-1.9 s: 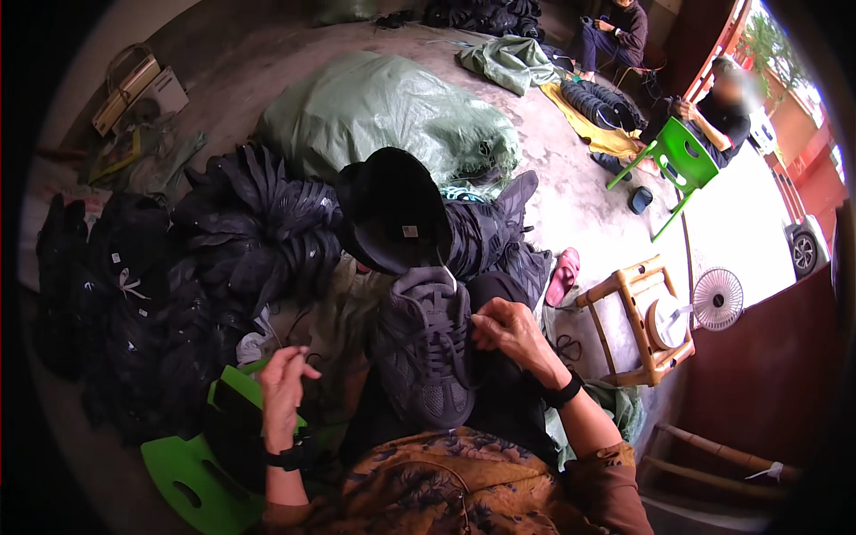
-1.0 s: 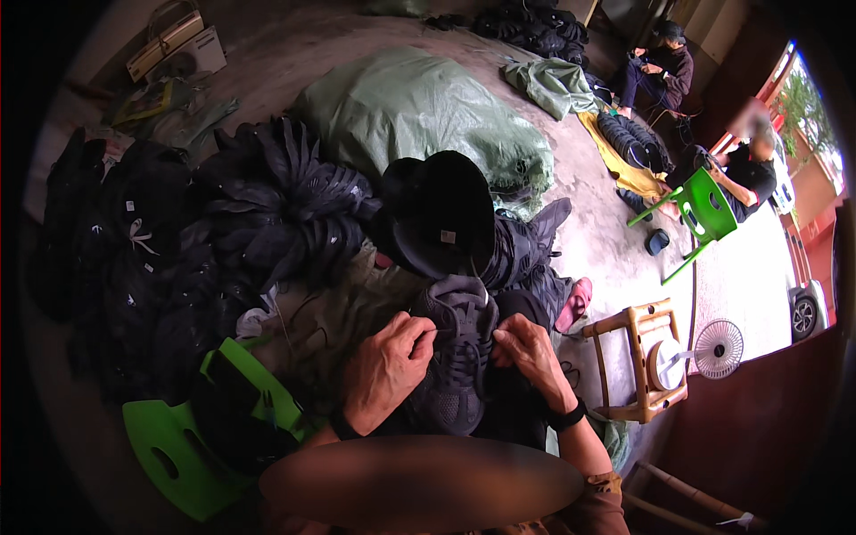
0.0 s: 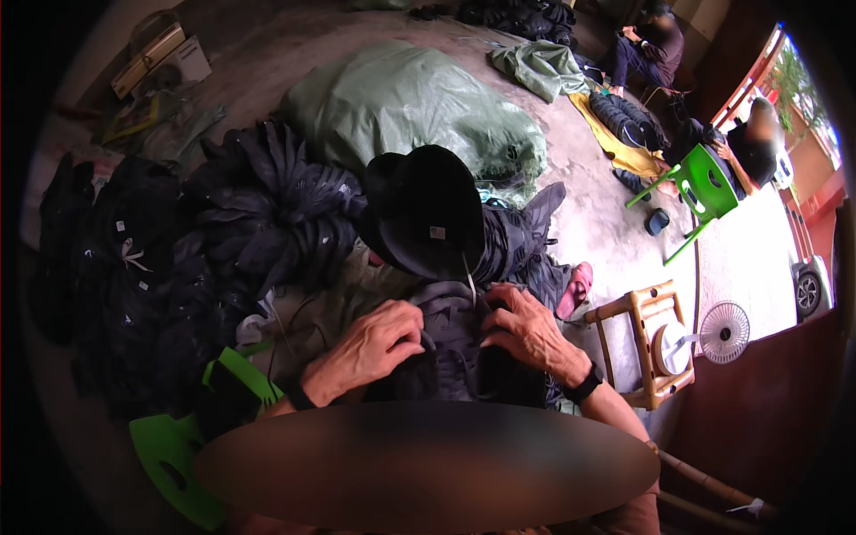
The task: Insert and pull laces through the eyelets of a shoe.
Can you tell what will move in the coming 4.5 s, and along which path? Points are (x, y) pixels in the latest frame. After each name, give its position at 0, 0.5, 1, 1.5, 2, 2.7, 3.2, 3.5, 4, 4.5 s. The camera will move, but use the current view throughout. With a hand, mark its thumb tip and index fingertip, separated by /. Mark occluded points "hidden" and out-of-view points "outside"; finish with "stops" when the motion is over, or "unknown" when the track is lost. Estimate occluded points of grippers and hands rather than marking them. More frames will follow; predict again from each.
dark grey shoe upper: (448, 348) (445, 360) (447, 351) (442, 359) (445, 361) (447, 363) (447, 363) (450, 353) (439, 274) (405, 245)
dark grey shoelace: (455, 345) (486, 333) (459, 347) (439, 349) (459, 333) (450, 350) (452, 347) (466, 323) hidden hidden
left hand: (419, 351)/(412, 343) (424, 354)/(439, 334) (424, 352)/(425, 339) (425, 359)/(423, 341) (424, 371)/(426, 345) (432, 356)/(425, 344) (430, 351)/(422, 341) (401, 277)/(382, 247) (402, 268)/(395, 234) (397, 270)/(400, 280)
right hand: (483, 342)/(486, 324) (596, 254)/(593, 261) (542, 288)/(539, 275) (443, 348)/(438, 340) (568, 306)/(566, 293) (480, 402)/(470, 405) (493, 419)/(488, 406) (505, 416)/(490, 413) (494, 264)/(486, 255) (461, 281)/(460, 271)

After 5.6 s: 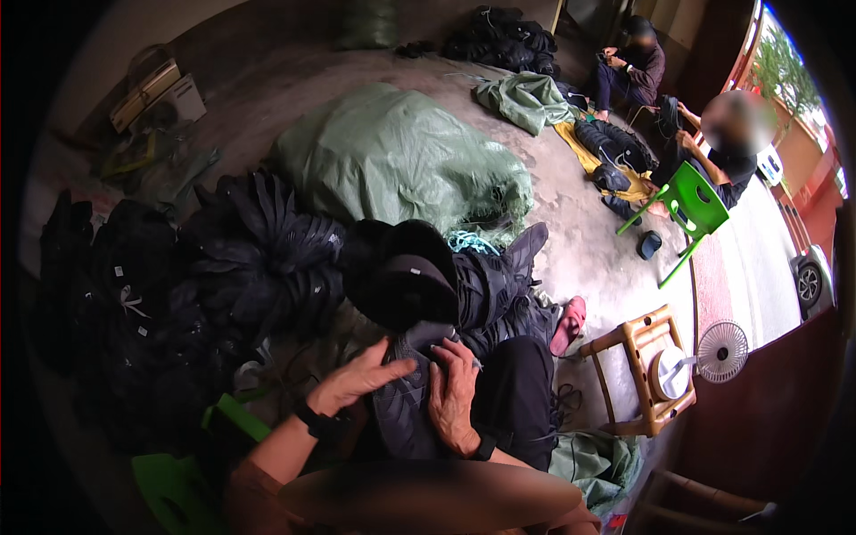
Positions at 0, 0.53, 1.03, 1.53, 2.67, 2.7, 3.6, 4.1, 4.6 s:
left hand: (413, 356)/(411, 330) (410, 333)/(420, 308) (399, 351)/(390, 317) (426, 369)/(425, 360) (384, 317)/(385, 311) (378, 321)/(379, 315) (422, 337)/(415, 316) stops
right hand: (434, 366)/(439, 350) (474, 334)/(468, 326) (472, 333)/(455, 331) (426, 402)/(461, 348) (430, 410)/(464, 345) (429, 410)/(463, 345) (455, 351)/(448, 335) (462, 314)/(443, 326) (426, 323)/(435, 338)

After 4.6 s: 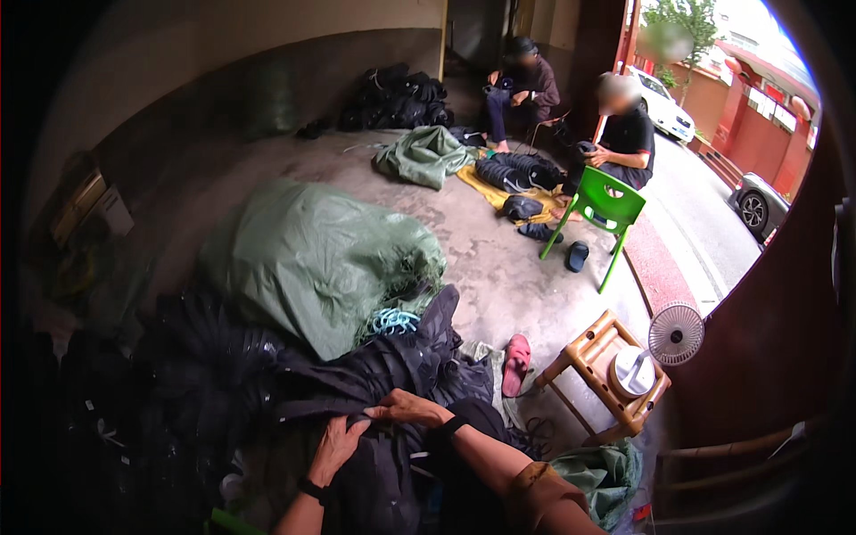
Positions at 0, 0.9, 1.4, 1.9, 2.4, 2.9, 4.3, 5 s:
dark grey shoe upper: (376, 475) (379, 463) (383, 466) (392, 472) (394, 465) (381, 468) stops
dark grey shoelace: hidden hidden hidden hidden hidden hidden (519, 462) (494, 506)
left hand: (368, 424)/(359, 406) (369, 425)/(362, 415) (362, 429)/(356, 419) (362, 423)/(364, 413) (367, 432)/(373, 420) (368, 436)/(362, 421) (381, 491)/(379, 471) outside/(428, 509)
right hand: (365, 410)/(381, 419) (387, 414)/(391, 414) (371, 415)/(371, 418) (384, 425)/(384, 405) (402, 443)/(397, 413) (397, 492)/(390, 457) (527, 485)/(531, 481) outside/(416, 524)

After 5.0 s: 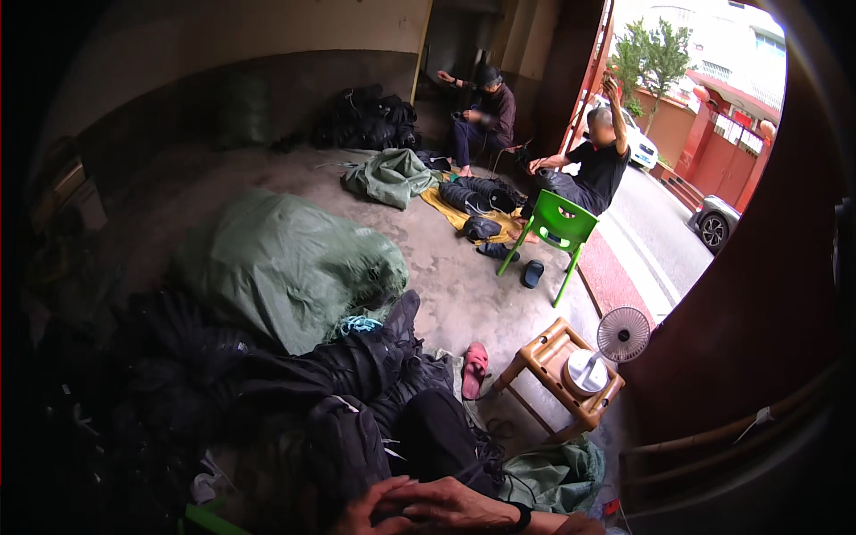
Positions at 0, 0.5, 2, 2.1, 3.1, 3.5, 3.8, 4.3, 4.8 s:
dark grey shoelace: (461, 475) (413, 504) (433, 501) (426, 506) (355, 474) (356, 467) stops
left hand: (404, 519)/(401, 480) (163, 464)/(162, 443) (425, 505)/(440, 500) (402, 504)/(416, 498) (280, 494)/(290, 498) (333, 465)/(328, 456) (343, 469)/(344, 463) (349, 472)/(346, 467) (356, 469)/(349, 463)
right hand: (415, 513)/(391, 496) (535, 437)/(523, 421) (433, 482)/(421, 491) (438, 479)/(425, 487) (515, 444)/(499, 433) (374, 468)/(376, 468) (379, 468)/(381, 469) (382, 469)/(385, 467) (367, 462)/(369, 465)

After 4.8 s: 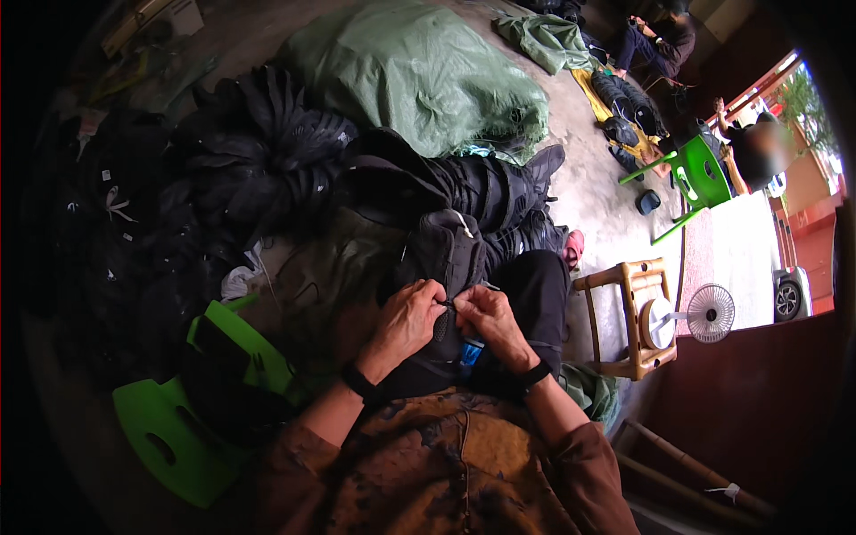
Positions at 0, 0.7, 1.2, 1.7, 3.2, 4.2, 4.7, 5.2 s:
left hand: (442, 306)/(439, 296) (321, 272)/(317, 265) (75, 289)/(75, 292) (58, 317)/(62, 307) (424, 311)/(425, 307) (419, 299)/(415, 298) (419, 297)/(417, 296) (429, 298)/(423, 295)
right hand: (456, 301)/(455, 306) (573, 303)/(566, 294) (728, 376)/(728, 372) (757, 398)/(756, 389) (464, 312)/(474, 310) stops

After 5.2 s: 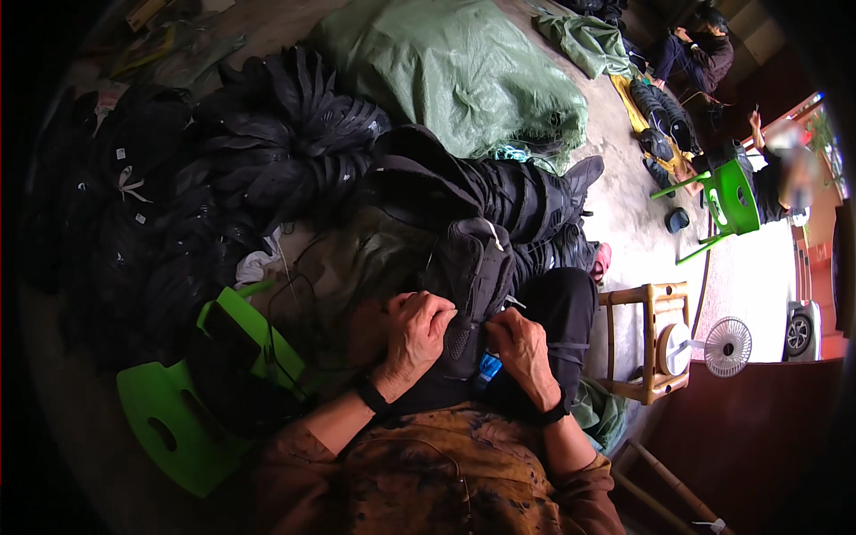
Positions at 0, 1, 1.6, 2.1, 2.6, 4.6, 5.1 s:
dark grey shoe upper: (471, 294) (474, 258) (479, 276) (476, 291) (474, 299) (473, 297) (464, 297)
dark grey shoelace: (471, 322) (495, 294) (489, 311) (495, 311) (483, 319) (519, 321) (495, 314)
left hand: (454, 310)/(448, 307) (468, 310)/(463, 308) (459, 318)/(455, 318) (466, 325)/(461, 323) (466, 333)/(461, 320) (468, 354)/(479, 288) (469, 353)/(477, 286)
right hand: (491, 327)/(495, 325) (499, 329)/(501, 314) (504, 319)/(502, 315) (516, 285)/(507, 297) (734, 286)/(732, 281) (689, 285)/(676, 288) (579, 258)/(565, 269)

